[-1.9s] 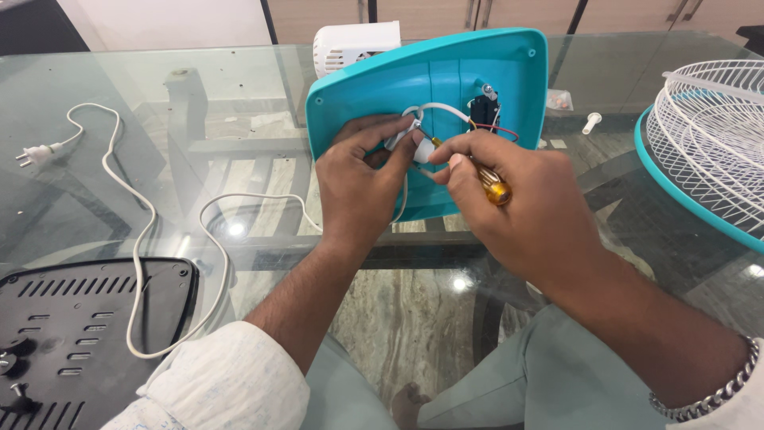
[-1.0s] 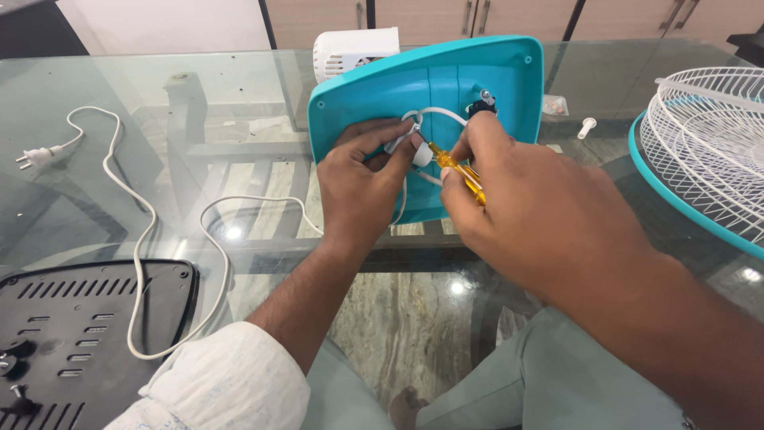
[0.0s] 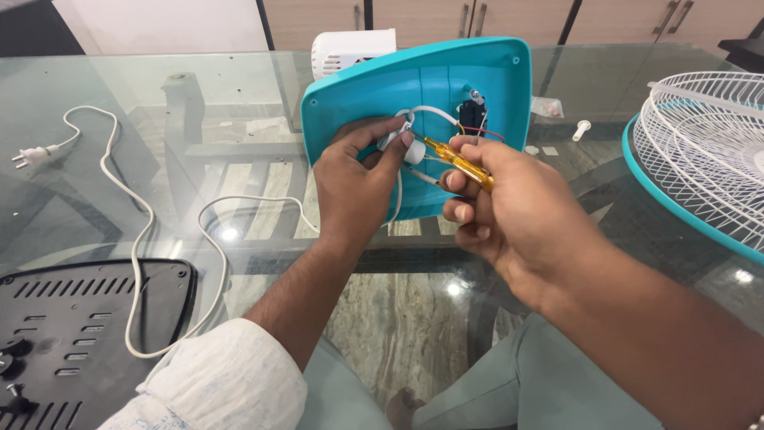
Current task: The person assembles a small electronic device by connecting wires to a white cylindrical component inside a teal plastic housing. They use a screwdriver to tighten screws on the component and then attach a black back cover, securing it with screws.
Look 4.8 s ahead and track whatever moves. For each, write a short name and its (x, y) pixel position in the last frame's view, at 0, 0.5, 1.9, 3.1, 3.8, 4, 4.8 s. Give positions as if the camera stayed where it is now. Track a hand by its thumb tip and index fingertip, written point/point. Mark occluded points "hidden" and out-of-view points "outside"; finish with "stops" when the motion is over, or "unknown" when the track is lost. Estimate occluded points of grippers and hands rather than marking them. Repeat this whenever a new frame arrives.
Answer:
teal fan base housing: (424, 123) (423, 123) (423, 128) (426, 136) stops
yellow screwdriver: (456, 161) (453, 169) (431, 166) (447, 171) (444, 159) (439, 162) (452, 171)
left hand: (405, 135)/(401, 121) (406, 137)/(402, 121) (393, 140)/(373, 111) (382, 85)/(371, 63) (388, 86)/(376, 63) (387, 89)/(377, 68) (378, 88)/(372, 68)
right hand: (472, 151)/(455, 157) (450, 180)/(469, 157) (431, 178)/(436, 209) (455, 165)/(425, 177) (446, 165)/(445, 185) (439, 188)/(468, 187) (444, 166)/(448, 174)

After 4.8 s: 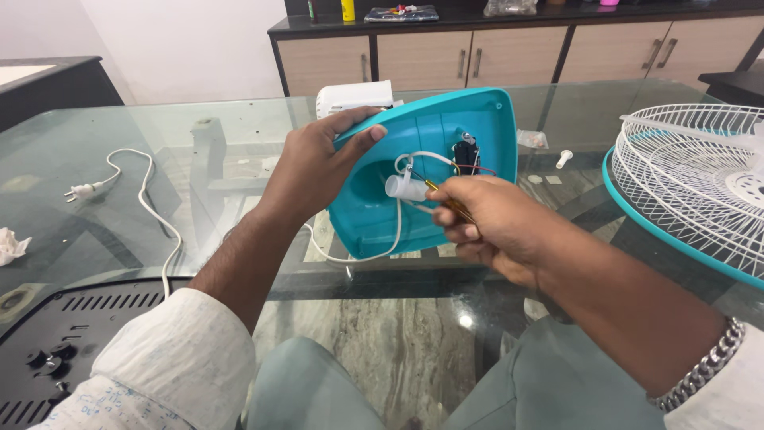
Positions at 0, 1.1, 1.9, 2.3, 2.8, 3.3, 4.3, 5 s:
teal fan base housing: (421, 168) (423, 170) (427, 137) (435, 140) (434, 152) (433, 161) (406, 167) (407, 176)
yellow screwdriver: (444, 198) (440, 199) (436, 142) (446, 142) (456, 160) (451, 167) (570, 152) (542, 208)
white power cord with plug: (178, 238) (178, 238) (178, 238) (178, 238) (178, 238) (178, 238) (178, 238) (192, 245)
left hand: (380, 131)/(375, 114) (382, 131)/(375, 114) (378, 76)/(368, 70) (390, 82)/(378, 76) (397, 96)/(385, 84) (404, 104)/(390, 92) (358, 121)/(357, 102) (401, 234)/(358, 185)
right hand: (437, 194)/(441, 201) (430, 198)/(426, 211) (434, 140)/(417, 160) (462, 135)/(454, 145) (461, 169)/(456, 163) (461, 172)/(467, 201) (570, 121)/(554, 146) (539, 219)/(546, 209)

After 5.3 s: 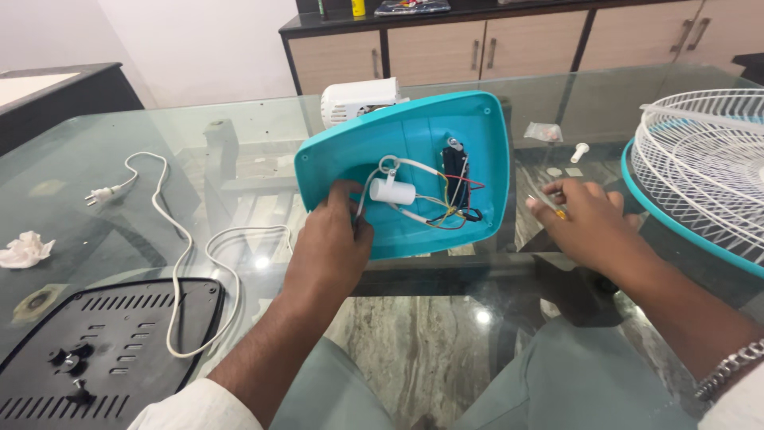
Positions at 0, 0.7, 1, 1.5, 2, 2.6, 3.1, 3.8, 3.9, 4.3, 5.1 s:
black vented back cover: (98, 356) (98, 356) (98, 356) (98, 356) (96, 368) (115, 365) (178, 390) (283, 340) (281, 345) stops
white power cord with plug: (186, 251) (179, 253) (174, 235) (177, 247) (138, 283) (141, 296) (173, 278) (146, 275) stops
black rubber foot: (79, 395) (79, 395) (79, 395) (79, 395) (79, 395) (79, 395) (79, 395) (79, 395) (290, 374) hidden hidden
black rubber foot: (57, 357) (57, 357) (57, 357) (57, 357) (57, 357) (57, 357) (57, 357) (57, 357) (57, 357) (227, 322) (240, 303)
left hand: (363, 222)/(353, 189) (301, 224)/(285, 208) (285, 221)/(279, 202) (295, 240)/(284, 236) (45, 294)/(36, 287) (4, 374)/outside (74, 362)/(72, 336) (200, 309)/(191, 295) (214, 306)/(201, 292) (266, 345)/(283, 299) (248, 322)/(259, 284)
right hand: (533, 205)/(548, 191) (479, 162)/(474, 159) (483, 161)/(475, 163) (451, 169)/(477, 150) (299, 350)/(281, 323) (220, 318)/(233, 305) (221, 277)/(227, 256) (277, 406)/(257, 350) (278, 403)/(250, 355) (299, 386)/(282, 374) (325, 345)/(313, 330)

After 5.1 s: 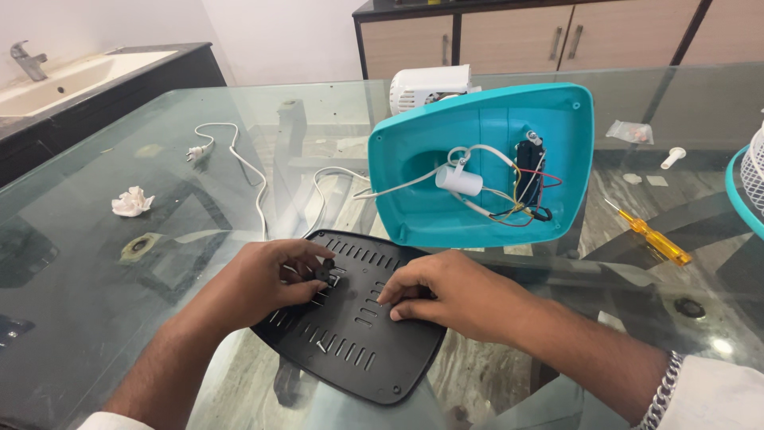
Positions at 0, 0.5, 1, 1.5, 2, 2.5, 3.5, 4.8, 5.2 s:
black rubber foot: hidden hidden (342, 248) (264, 247) (229, 262) stops
black rubber foot: (322, 268) (250, 253) (239, 259) (223, 267) (198, 280) stops
black rubber foot: (320, 276) (320, 276) (320, 276) (320, 276) (315, 269) (288, 241) hidden (250, 279) (250, 279)
black rubber foot: (320, 285) (320, 285) (320, 285) (320, 285) (301, 263) (285, 244) hidden (249, 266) (249, 266)
small silver screw: (321, 346) (321, 346) (321, 346) (321, 346) (321, 346) (321, 346) (321, 346) (246, 234) (242, 221)
small silver screw: hidden hidden hidden hidden hidden (327, 282) (327, 282) (335, 289) (348, 283)
left hand: (322, 288)/(333, 254) (269, 262)/(258, 249) (283, 263)/(287, 230) (277, 261)/(276, 244) (252, 254)/(245, 230) (314, 262)/(312, 220) (304, 313)/(286, 297) (246, 237)/(246, 233) (241, 226)/(241, 225)
right hand: (396, 319)/(383, 304) (379, 306)/(372, 291) (357, 246)/(359, 229) (332, 251)/(322, 237) (332, 282)/(325, 266) (315, 241)/(312, 235) (333, 296)/(319, 269) (349, 297)/(335, 289) (365, 291)/(351, 280)

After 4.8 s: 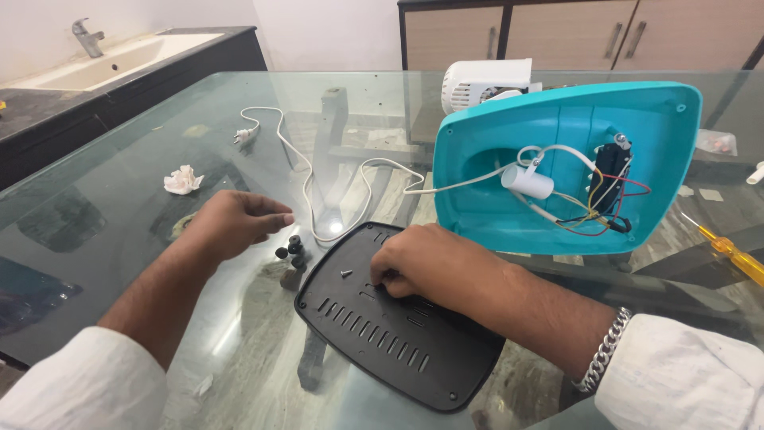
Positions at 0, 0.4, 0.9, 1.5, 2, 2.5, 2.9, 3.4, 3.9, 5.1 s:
small silver screw: (346, 274) (346, 274) (346, 274) (346, 274) (346, 274) (346, 274) (360, 280) (338, 216) hidden hidden
small silver screw: (382, 281) (395, 276) (374, 246) (330, 211) hidden hidden hidden hidden hidden hidden
small silver screw: hidden hidden (379, 243) (374, 250) (376, 243) (310, 198) hidden hidden hidden hidden
left hand: (289, 220)/(288, 216) (285, 208)/(284, 207) (379, 269)/(380, 240) (326, 217)/(321, 199) (373, 258)/(378, 235) (313, 204)/(312, 187) (352, 278)/(345, 263) (331, 219)/(330, 210) (341, 206)/(336, 190) (360, 226)/(356, 218)
right hand: (393, 290)/(379, 280) (410, 286)/(396, 273) (383, 243)/(378, 238) (377, 255)/(377, 252) (386, 238)/(380, 243) (393, 250)/(389, 258) (390, 274)/(391, 271) (392, 269)/(391, 266) (368, 217)/(356, 190) (365, 217)/(356, 198)

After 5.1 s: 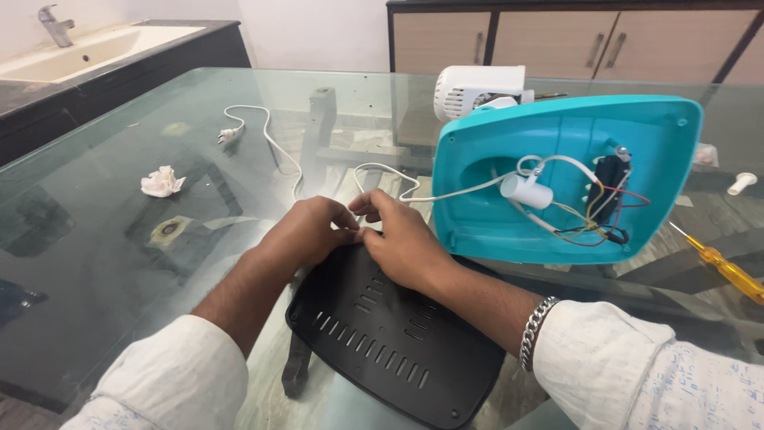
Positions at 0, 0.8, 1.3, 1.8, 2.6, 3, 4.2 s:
black vented back cover: (394, 331) (394, 331) (394, 331) (400, 319) (477, 268) (564, 226) (566, 191)
left hand: (358, 238)/(353, 228) (355, 227)/(357, 226) (313, 204)/(308, 199) (337, 281)/(310, 269) (317, 299)/(325, 281) (442, 221)/(439, 217) (447, 192)/(427, 165)
right hand: (365, 229)/(356, 209) (406, 289)/(407, 281) (435, 288)/(432, 278) (512, 377)/(477, 323) (646, 288)/(617, 279) (690, 241)/(672, 235) (682, 194)/(668, 159)

